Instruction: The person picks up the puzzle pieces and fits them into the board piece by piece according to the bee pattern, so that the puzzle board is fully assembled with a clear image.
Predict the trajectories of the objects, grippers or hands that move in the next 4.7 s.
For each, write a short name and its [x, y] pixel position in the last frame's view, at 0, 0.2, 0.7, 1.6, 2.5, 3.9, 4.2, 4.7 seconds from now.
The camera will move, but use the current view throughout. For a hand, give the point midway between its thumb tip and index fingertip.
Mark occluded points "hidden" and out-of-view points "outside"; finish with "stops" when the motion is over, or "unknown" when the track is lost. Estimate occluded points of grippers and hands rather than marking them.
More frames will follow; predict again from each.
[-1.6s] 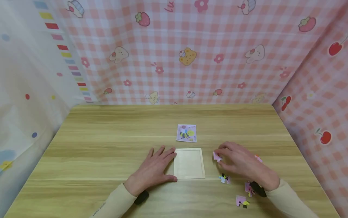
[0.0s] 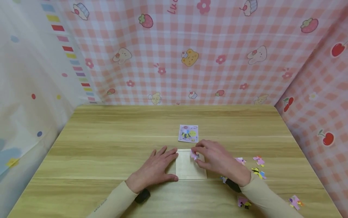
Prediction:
pink corner puzzle piece with red patch: [194, 156] [191, 156] [185, 156] [182, 156] stops
right hand: [192, 154] [190, 155] [185, 155] [180, 156] [181, 154] [224, 147] [229, 151] [233, 156]

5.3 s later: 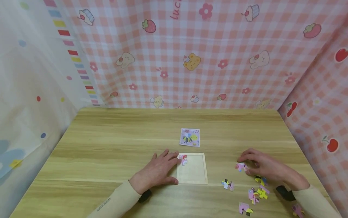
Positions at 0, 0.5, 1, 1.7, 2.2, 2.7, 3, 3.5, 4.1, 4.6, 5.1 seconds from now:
pink edge puzzle piece with red tab: [241, 167] [242, 167] [241, 167] [237, 162] [230, 160] [218, 158] [213, 158] [206, 157] [201, 156] [197, 157] [193, 158]
right hand: [237, 164] [237, 165] [237, 165] [233, 161] [227, 159] [216, 157] [211, 157] [205, 156] [200, 155] [196, 156] [192, 157]

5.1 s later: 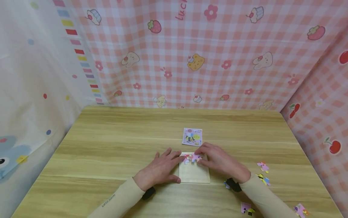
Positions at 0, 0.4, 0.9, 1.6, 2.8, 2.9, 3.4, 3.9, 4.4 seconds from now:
right hand: [195, 157] [194, 156] [193, 157] [192, 158] [192, 156] [192, 155] [208, 151] [228, 151] [247, 153]

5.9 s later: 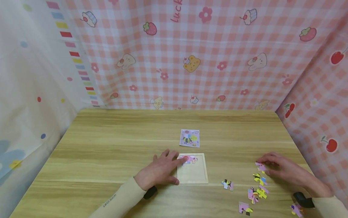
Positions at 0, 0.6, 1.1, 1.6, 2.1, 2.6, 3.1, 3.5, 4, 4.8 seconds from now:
pink corner puzzle piece with yellow tab: [261, 167] [262, 166] [259, 164] [251, 159] [239, 155] [229, 154] [218, 155] [209, 157] [204, 159] [201, 160]
right hand: [256, 164] [256, 164] [255, 162] [246, 159] [236, 155] [227, 154] [215, 154] [207, 156] [203, 156] [198, 158]

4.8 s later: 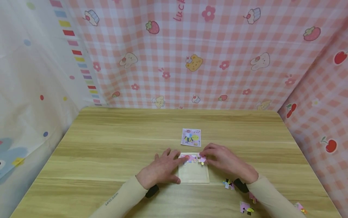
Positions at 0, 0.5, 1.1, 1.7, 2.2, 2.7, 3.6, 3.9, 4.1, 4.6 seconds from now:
right hand: [200, 157] [198, 157] [199, 158] [197, 157] [197, 157] [197, 156] [211, 149] [216, 150] [220, 151] [226, 162]

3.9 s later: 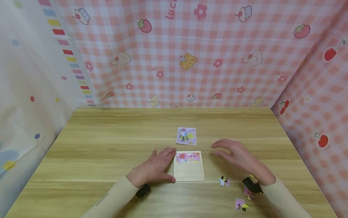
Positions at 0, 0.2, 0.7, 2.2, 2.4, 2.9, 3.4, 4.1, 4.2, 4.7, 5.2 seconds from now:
puzzle piece with bee stripes and pale blue wing: [224, 181] [224, 181] [224, 181] [215, 172] [216, 170] [214, 168] [212, 167] [213, 167] [212, 167] [207, 165] [198, 163]
right hand: [211, 148] [215, 149] [221, 160] [212, 167] [211, 165] [211, 163] [211, 164] [211, 163] [212, 163] [208, 160] [199, 158]

